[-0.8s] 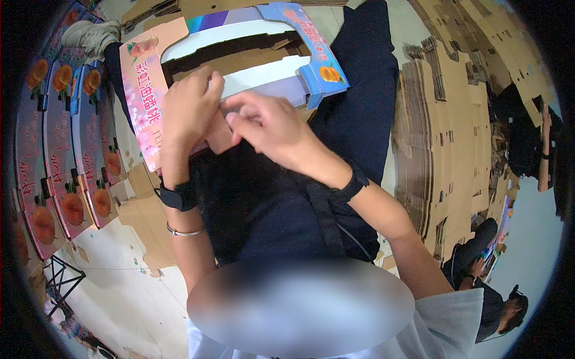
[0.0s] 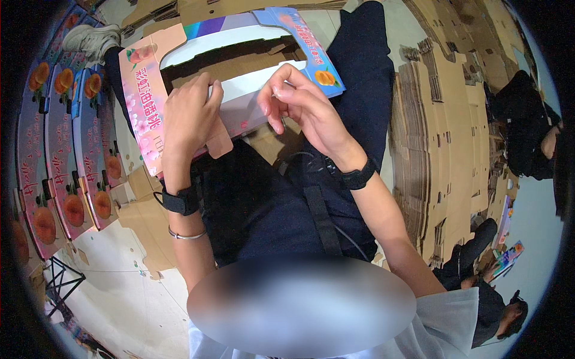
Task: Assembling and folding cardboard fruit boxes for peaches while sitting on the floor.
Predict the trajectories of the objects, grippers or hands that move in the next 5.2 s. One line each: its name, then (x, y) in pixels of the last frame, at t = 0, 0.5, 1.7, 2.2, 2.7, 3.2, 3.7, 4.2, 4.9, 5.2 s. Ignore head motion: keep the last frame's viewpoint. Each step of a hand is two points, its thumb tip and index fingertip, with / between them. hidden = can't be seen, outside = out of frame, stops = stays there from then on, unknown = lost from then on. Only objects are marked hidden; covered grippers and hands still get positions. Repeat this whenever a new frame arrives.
pink and blue cardboard peach box: (230, 79) (230, 78) (229, 79) (229, 79) (216, 53) (167, 34) (194, 65) (163, 86) (178, 84) (189, 84)
left hand: (217, 83)/(206, 91) (216, 84)/(206, 89) (215, 85)/(206, 91) (217, 89)/(205, 90) (200, 71)/(189, 74) (241, 14)/(206, 14) (220, 47)/(156, 37) (203, 69)/(187, 61) (258, 52)/(229, 59) (269, 69)/(244, 74)
right hand: (281, 89)/(278, 95) (305, 90)/(300, 100) (335, 81)/(331, 95) (336, 73)/(335, 90) (323, 76)/(333, 107) (306, 86)/(351, 46) (308, 100)/(313, 63) (251, 95)/(235, 71) (259, 92)/(251, 87) (272, 100)/(264, 95)

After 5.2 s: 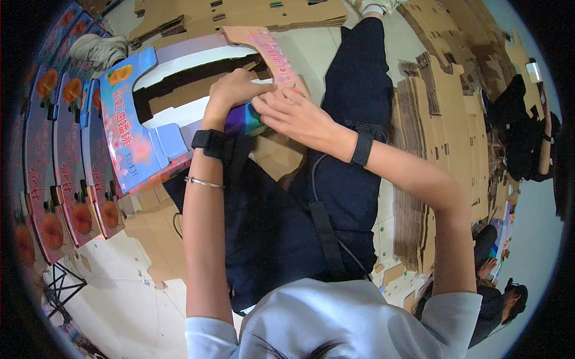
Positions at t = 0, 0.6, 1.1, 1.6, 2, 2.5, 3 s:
pink and blue cardboard peach box: (198, 101) (200, 99) (202, 102) (210, 103) (210, 97) (206, 101) (205, 101)
left hand: (275, 87)/(250, 91) (282, 91)/(249, 87) (262, 78)/(250, 72) (183, 108)/(165, 107) (182, 113)/(166, 110) (179, 118)/(168, 118) (179, 121)/(169, 132)
right hand: (278, 118)/(270, 113) (277, 120)/(276, 116) (279, 144)/(270, 125) (197, 159)/(188, 139) (191, 149)/(189, 146) (196, 170)/(187, 157) (203, 173)/(189, 165)

